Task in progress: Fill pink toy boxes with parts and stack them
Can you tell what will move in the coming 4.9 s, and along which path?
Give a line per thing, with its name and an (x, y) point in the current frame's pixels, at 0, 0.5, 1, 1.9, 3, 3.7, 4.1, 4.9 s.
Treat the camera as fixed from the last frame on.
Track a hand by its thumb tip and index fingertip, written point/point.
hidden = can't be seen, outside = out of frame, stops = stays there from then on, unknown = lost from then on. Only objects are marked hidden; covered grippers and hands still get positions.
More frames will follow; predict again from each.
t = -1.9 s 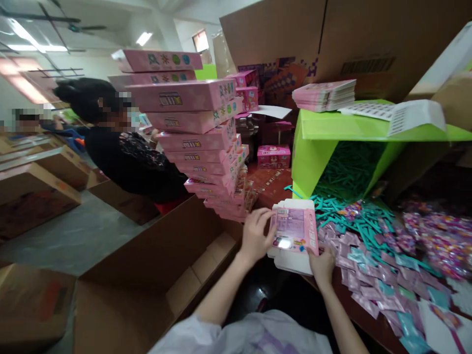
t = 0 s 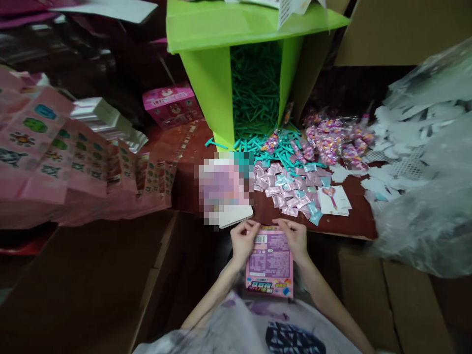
pink toy box: (270, 262) (309, 252) (293, 249) (298, 256) stops
left hand: (257, 223)/(254, 234) (329, 251)/(324, 233) (327, 296)/(322, 292) (271, 170)/(274, 175) (278, 174)/(281, 176) (296, 217)/(294, 220) (296, 217)/(294, 220) (299, 215)/(294, 224)
right hand: (278, 222)/(278, 232) (343, 201)/(352, 199) (332, 213)/(330, 212) (360, 187)/(366, 184) (340, 161)/(342, 159) (355, 167)/(355, 167) (359, 162)/(357, 161) unknown

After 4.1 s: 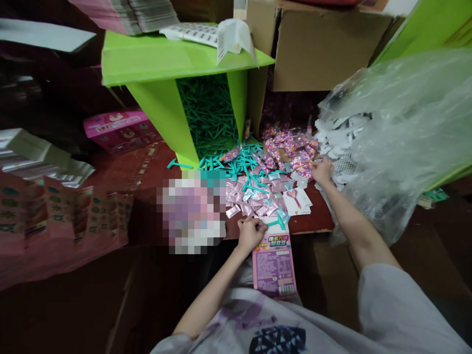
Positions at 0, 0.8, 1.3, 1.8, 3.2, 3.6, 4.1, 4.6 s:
pink toy box: (274, 263) (274, 263) (274, 263) (274, 263) (274, 263) (277, 269) (271, 265) (259, 279)
bag of colorful beads: (302, 166) (303, 172) (303, 178) (270, 216) hidden hidden hidden hidden
white plastic pegboard: (342, 169) (338, 170) (334, 170) (280, 200) (284, 229) (275, 230) hidden hidden
left hand: (266, 226)/(265, 229) (267, 223)/(265, 234) (261, 219)/(261, 213) (257, 213)/(250, 207) (266, 231)/(268, 235) (265, 227)/(266, 231) (253, 236)/(258, 234) (252, 248)/(258, 248)

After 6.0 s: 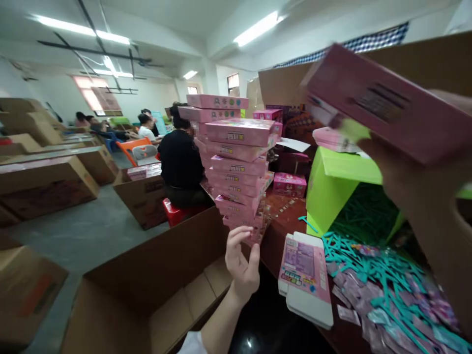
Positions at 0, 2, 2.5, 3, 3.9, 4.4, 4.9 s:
pink toy box: (383, 103) (230, 119) hidden hidden hidden hidden hidden
pink toy box: (305, 272) (306, 256) (325, 279) outside outside outside outside
left hand: (254, 246)/(248, 236) (305, 279)/(291, 258) (314, 254)/(318, 260) (362, 322)/(364, 326) (365, 337)/(362, 339) (356, 347)/(355, 348) outside
right hand: (357, 151)/(382, 110) (320, 269)/(327, 267) (343, 299)/(341, 290) outside outside outside outside

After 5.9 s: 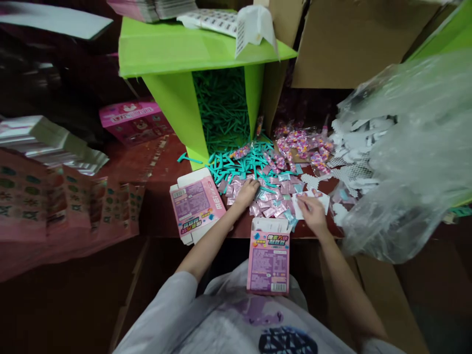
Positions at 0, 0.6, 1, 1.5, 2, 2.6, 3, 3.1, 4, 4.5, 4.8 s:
pink toy box: (268, 262) (268, 262) (268, 262) (268, 262) (268, 262) (268, 262) (268, 262) (268, 262) (268, 262) (267, 262) (267, 279)
bag of colorful beads: hidden (320, 161) (330, 172) (344, 199) (344, 197) (330, 180) (331, 186) (327, 186) (293, 211) (277, 272) (274, 289)
white plastic pegboard: hidden hidden hidden (355, 178) (353, 177) (363, 168) (364, 174) (362, 174) (326, 230) (327, 283) (356, 327)
teal plastic tool: hidden hidden hidden hidden hidden hidden hidden hidden hidden (236, 169) (236, 196)
small pink sachet: hidden hidden hidden hidden hidden hidden hidden hidden (227, 142) (225, 149) (255, 193)
left hand: (255, 188)/(261, 185) (254, 176)/(254, 174) (265, 199)/(265, 203) (259, 219)/(267, 218) (254, 192)/(248, 200) (245, 189)/(243, 190) (237, 182)/(239, 181) (234, 179)/(237, 179) (246, 151)/(246, 158) (246, 158)/(243, 163) (252, 186)/(249, 194)
right hand: (300, 203)/(296, 198) (317, 174)/(323, 168) (341, 173)/(341, 174) (360, 190)/(362, 191) (358, 188)/(356, 189) (356, 168)/(352, 166) (355, 174)/(351, 172) (353, 174)/(350, 173) (315, 206)/(314, 211) (282, 254)/(287, 265) (299, 292)/(291, 302)

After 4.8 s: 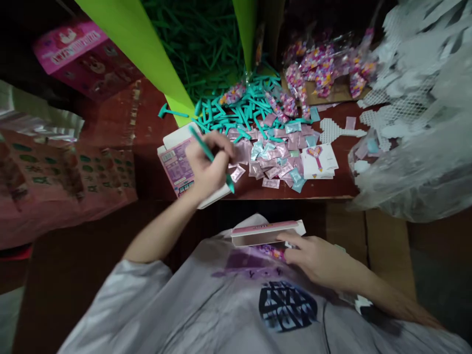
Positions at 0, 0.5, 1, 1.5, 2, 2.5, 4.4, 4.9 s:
pink toy box: (267, 236) (266, 222) (264, 223) (259, 222) (259, 222) (260, 223) (244, 227) hidden
bag of colorful beads: (270, 252) (265, 233) (286, 209) (211, 172) (230, 184) hidden hidden hidden
white plastic pegboard: (355, 298) (324, 256) (338, 241) (256, 173) (262, 183) hidden hidden hidden
teal plastic tool: (212, 158) (261, 190) hidden hidden hidden hidden hidden hidden
left hand: (234, 143)/(231, 155) (264, 185)/(269, 185) (262, 183)/(265, 188) (204, 174)/(200, 170) (226, 183)/(222, 173) (256, 203)/(250, 201) (245, 230)/(244, 225) (105, 287)/(78, 301)
right hand: (296, 256)/(287, 263) (281, 225)/(278, 233) (306, 202)/(303, 210) (265, 136)/(261, 128) (266, 179)/(266, 180) (273, 189)/(275, 181) unknown

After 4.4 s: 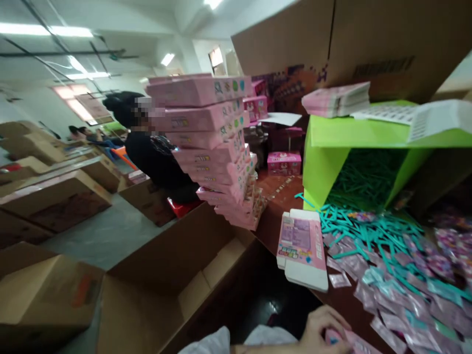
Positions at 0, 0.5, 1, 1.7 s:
pink toy box: (353, 344) (291, 250) outside (132, 80)
left hand: (353, 349)/(344, 341) (252, 268)/(249, 262) (244, 254)/(238, 248) (251, 244)/(237, 241)

